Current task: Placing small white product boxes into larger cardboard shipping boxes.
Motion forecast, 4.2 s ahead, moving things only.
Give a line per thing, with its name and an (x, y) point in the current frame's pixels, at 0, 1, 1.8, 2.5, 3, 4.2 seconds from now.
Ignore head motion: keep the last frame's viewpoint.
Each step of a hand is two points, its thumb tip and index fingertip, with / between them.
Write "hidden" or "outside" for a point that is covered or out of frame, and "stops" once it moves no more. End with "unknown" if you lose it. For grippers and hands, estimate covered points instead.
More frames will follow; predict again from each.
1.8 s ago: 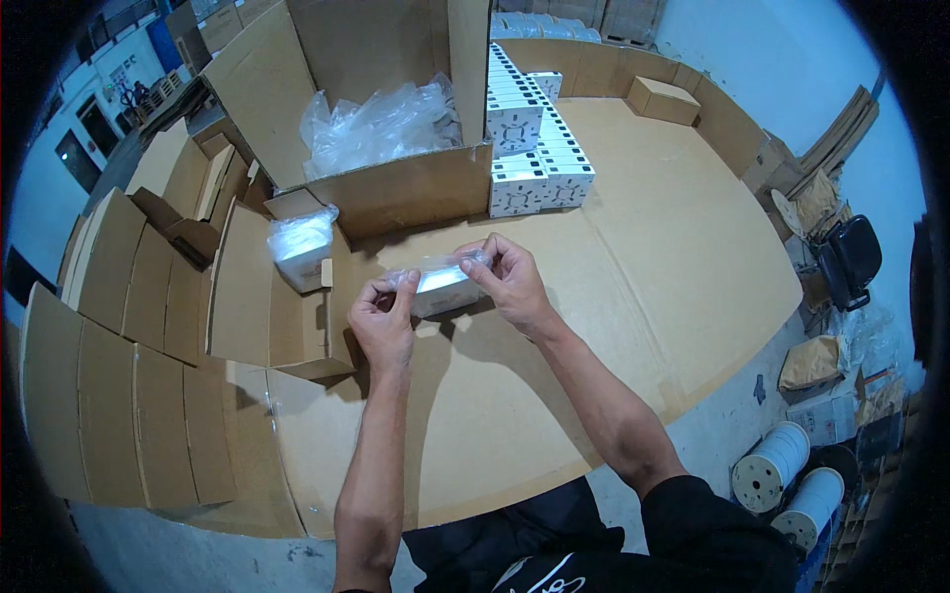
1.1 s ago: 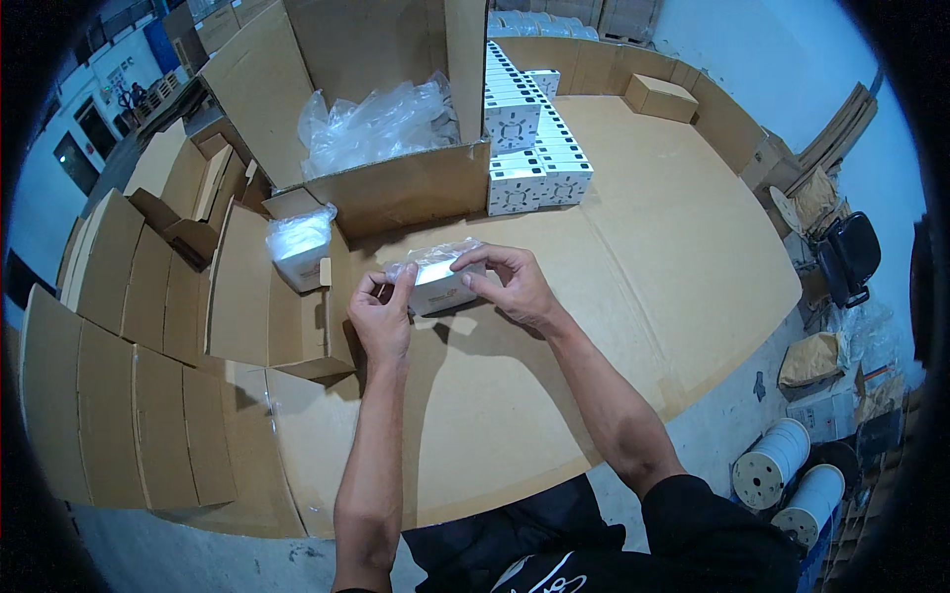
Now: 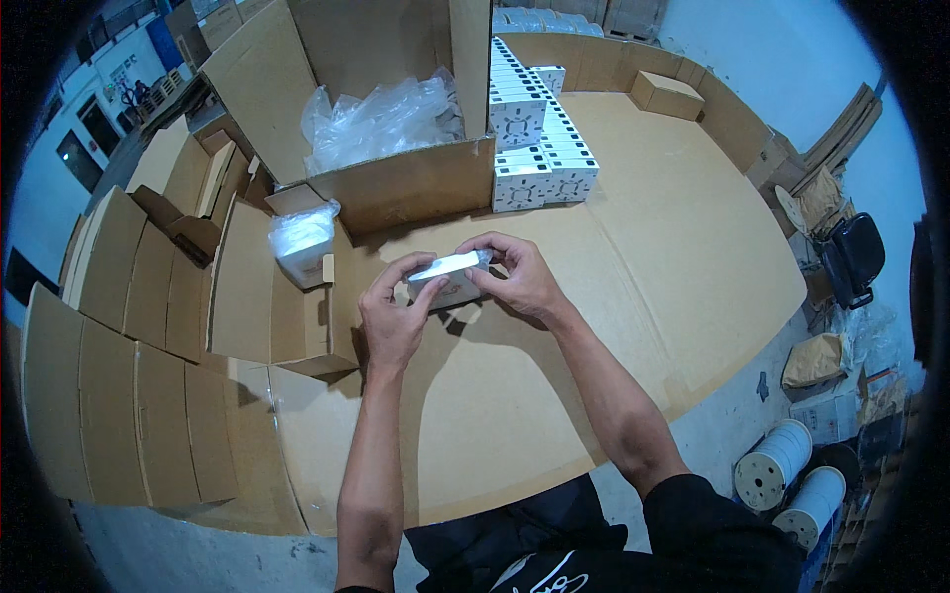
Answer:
white product box in clear plastic bag: (448, 279) (386, 213) (305, 249) (310, 272) stops
left hand: (442, 280)/(431, 258) (450, 409)/(421, 362) (442, 437)/(411, 395) (439, 436)/(410, 397) (448, 404)/(431, 363) (460, 276)/(460, 256)
right hand: (469, 274)/(460, 253) (429, 221)/(423, 200) (334, 235)/(324, 217) (325, 255)/(316, 248) (387, 280)/(375, 249) (548, 98)/(543, 70)

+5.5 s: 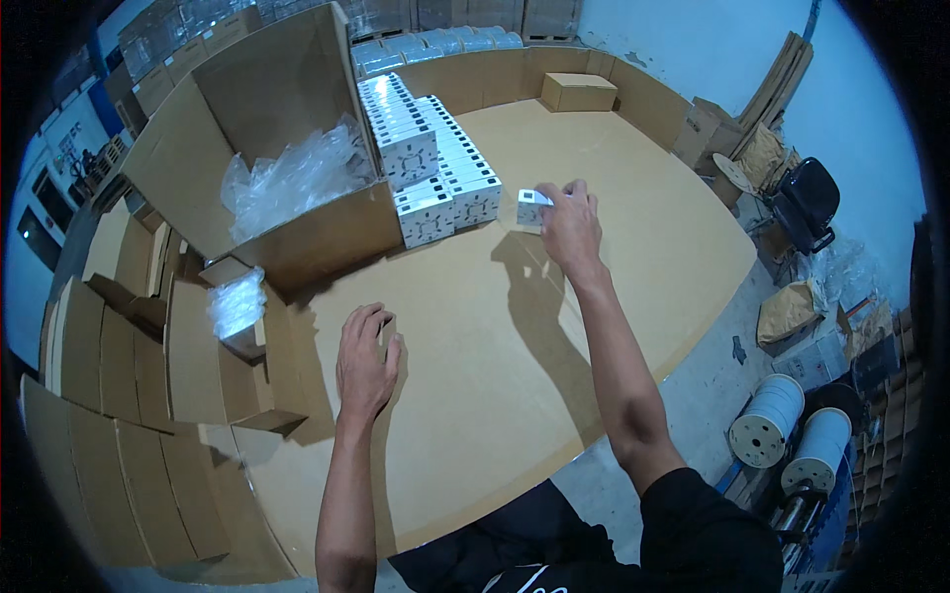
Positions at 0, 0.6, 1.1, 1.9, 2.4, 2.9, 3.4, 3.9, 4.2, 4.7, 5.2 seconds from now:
small white product box with red logo: (537, 209) (370, 309) (358, 283) (367, 305) stops
clear plastic bag: hidden hidden hidden hidden hidden hidden (383, 194) (312, 137) (298, 122) (394, 345) (406, 371)
left hand: (394, 339)/(387, 318) (345, 314)/(357, 307) (353, 310)/(332, 284) (355, 327)/(339, 303) (337, 184)/(337, 182) (374, 191)/(378, 179) (344, 180)/(347, 177) (311, 107)/(315, 112) (255, 103)/(270, 115) (331, 330)/(344, 331) (382, 351)/(378, 344)
right hand: (544, 210)/(536, 194) (393, 320)/(373, 303) (398, 294)/(401, 272) (417, 311)/(404, 284) (436, 294)/(427, 276) (429, 305)/(421, 285) (411, 307)/(404, 289) (423, 299)/(417, 286) (426, 296)/(419, 286) (441, 295)/(429, 302) (401, 347)/(401, 337)

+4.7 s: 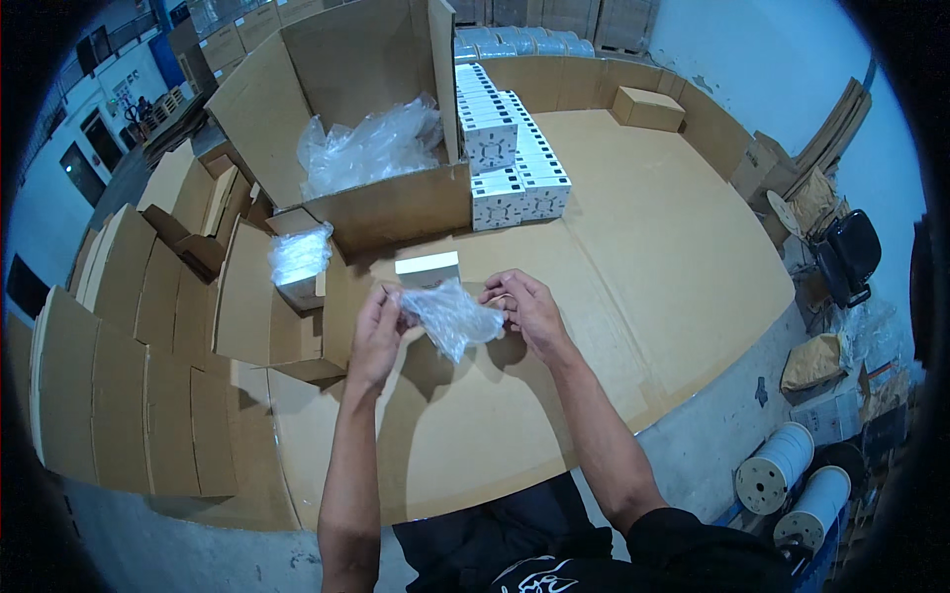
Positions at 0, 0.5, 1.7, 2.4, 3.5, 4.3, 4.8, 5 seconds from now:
clear plastic bag: (451, 317) (457, 344) (425, 317) (439, 343) (461, 359) (457, 381) (444, 328) (413, 310)
left hand: (395, 292)/(407, 295) (438, 321)/(435, 315) (384, 305)/(395, 322) (389, 305)/(397, 315) (435, 333)/(423, 320) (440, 364)/(429, 366) (427, 328)/(425, 323) (400, 316)/(403, 317)
right hand: (503, 278)/(490, 284) (457, 320)/(458, 311) (456, 314)/(456, 302) (471, 323)/(478, 312) (469, 326)/(468, 298) (462, 334)/(481, 339) (461, 304)/(480, 290) (451, 315)/(479, 288)

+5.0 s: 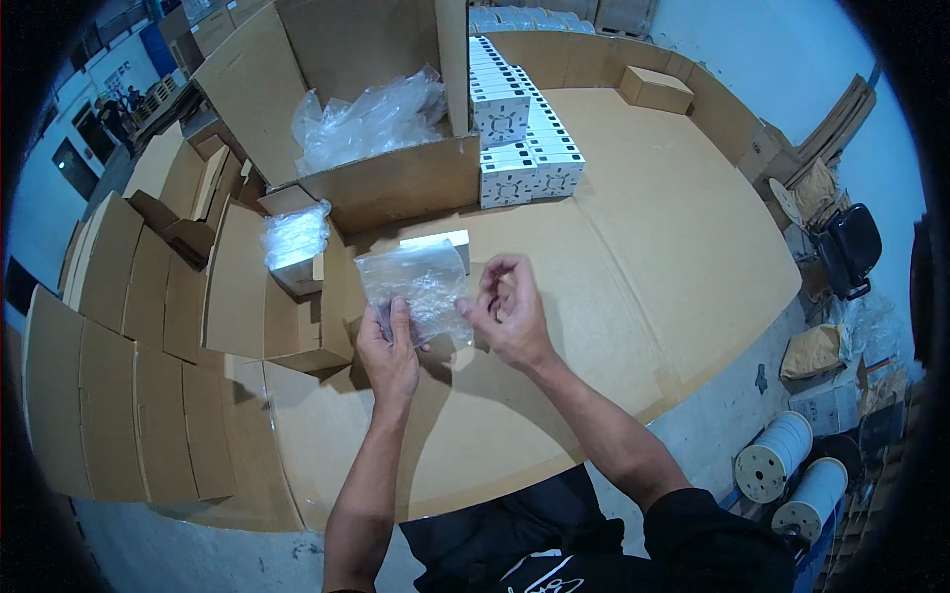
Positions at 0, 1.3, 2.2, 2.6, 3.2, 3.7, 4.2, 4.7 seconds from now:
clear plastic bag: (416, 294) (456, 297) (451, 331) (458, 330) (442, 323) (449, 330) (440, 319) (457, 326)
left hand: (403, 300)/(405, 301) (433, 305)/(423, 305) (416, 300)/(408, 296) (422, 302)/(409, 298) (385, 291)/(397, 291) (389, 293)/(399, 289) (376, 297)/(378, 292) (461, 322)/(432, 296)
right hand: (459, 299)/(488, 269) (486, 273)/(479, 270) (481, 282)/(474, 280) (480, 282)/(471, 274) (472, 289)/(471, 301) (494, 269)/(476, 275) (478, 285)/(473, 296) (505, 252)/(504, 244)

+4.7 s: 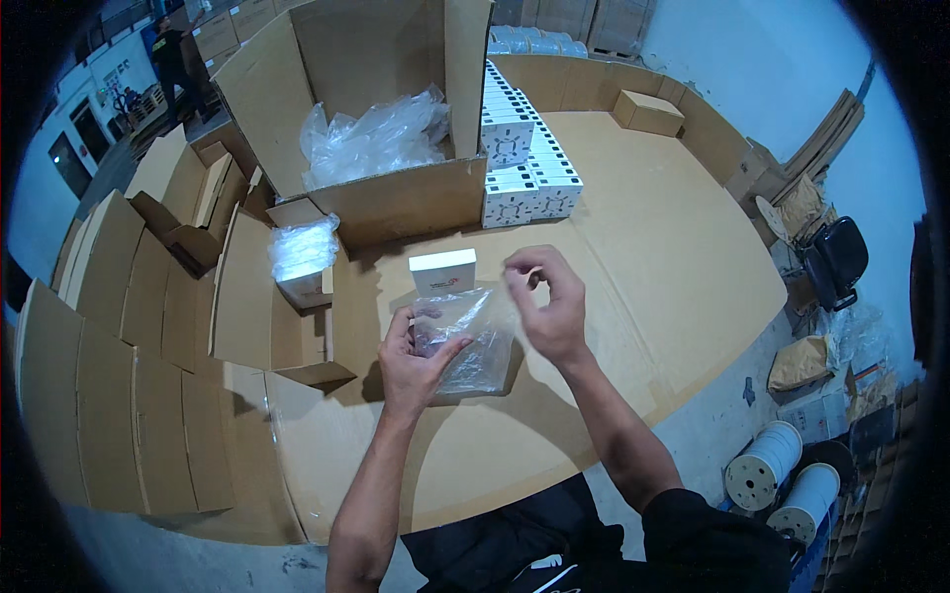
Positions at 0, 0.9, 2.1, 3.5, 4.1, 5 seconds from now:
small white product box with red logo: (444, 271) (444, 271) (444, 269) (456, 267) (444, 296) (445, 291)
clear plastic bag: (463, 341) (457, 342) (444, 309) (447, 317) (447, 322) (442, 281)
left hand: (468, 337)/(439, 312) (465, 327)/(430, 301) (460, 339)/(427, 300) (453, 340)/(425, 312) (430, 303)/(431, 299) (399, 267)/(414, 250)
right hand: (511, 271)/(511, 263) (469, 321)/(473, 310) (471, 277)/(461, 250) (491, 257)/(503, 252) (468, 267)/(473, 258) (486, 253)/(483, 246)

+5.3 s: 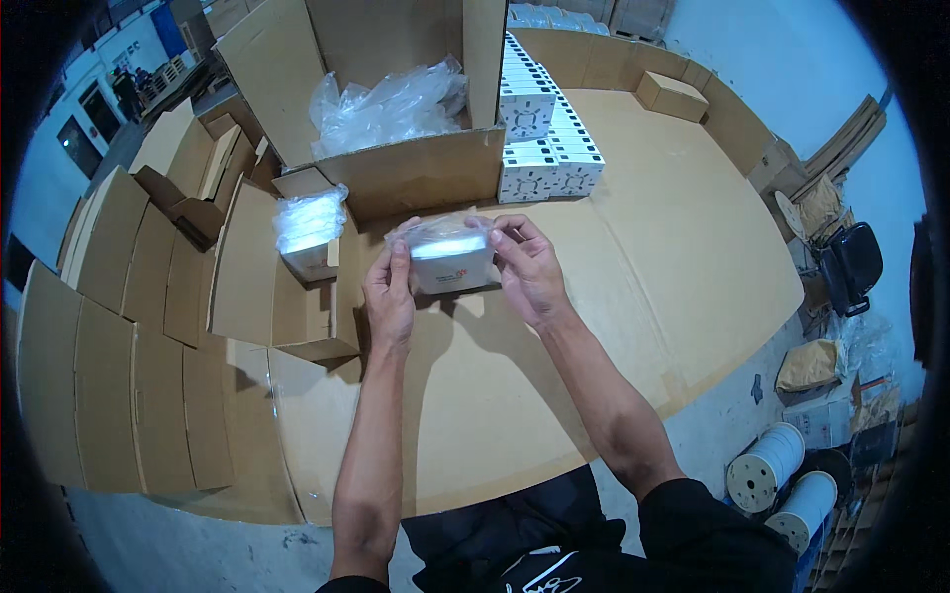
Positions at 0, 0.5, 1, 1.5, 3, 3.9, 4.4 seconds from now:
small white product box with red logo: (450, 262) (448, 265) (451, 274) (453, 274) (457, 272) (392, 191) (301, 251)
clear plastic bag: (448, 254) (447, 256) (448, 271) (452, 271) (457, 272) (390, 190) (299, 251)
left hand: (398, 242)/(418, 226) (402, 241)/(416, 224) (442, 263)/(439, 253) (430, 254)/(424, 261) (448, 269)/(438, 246) (452, 408)/(419, 360) (437, 423)/(418, 394)
right hand: (496, 234)/(494, 228) (491, 236)/(490, 225) (467, 264)/(462, 246) (472, 251)/(484, 255) (474, 264)/(467, 254) (439, 204)/(428, 181) (342, 244)/(332, 224)

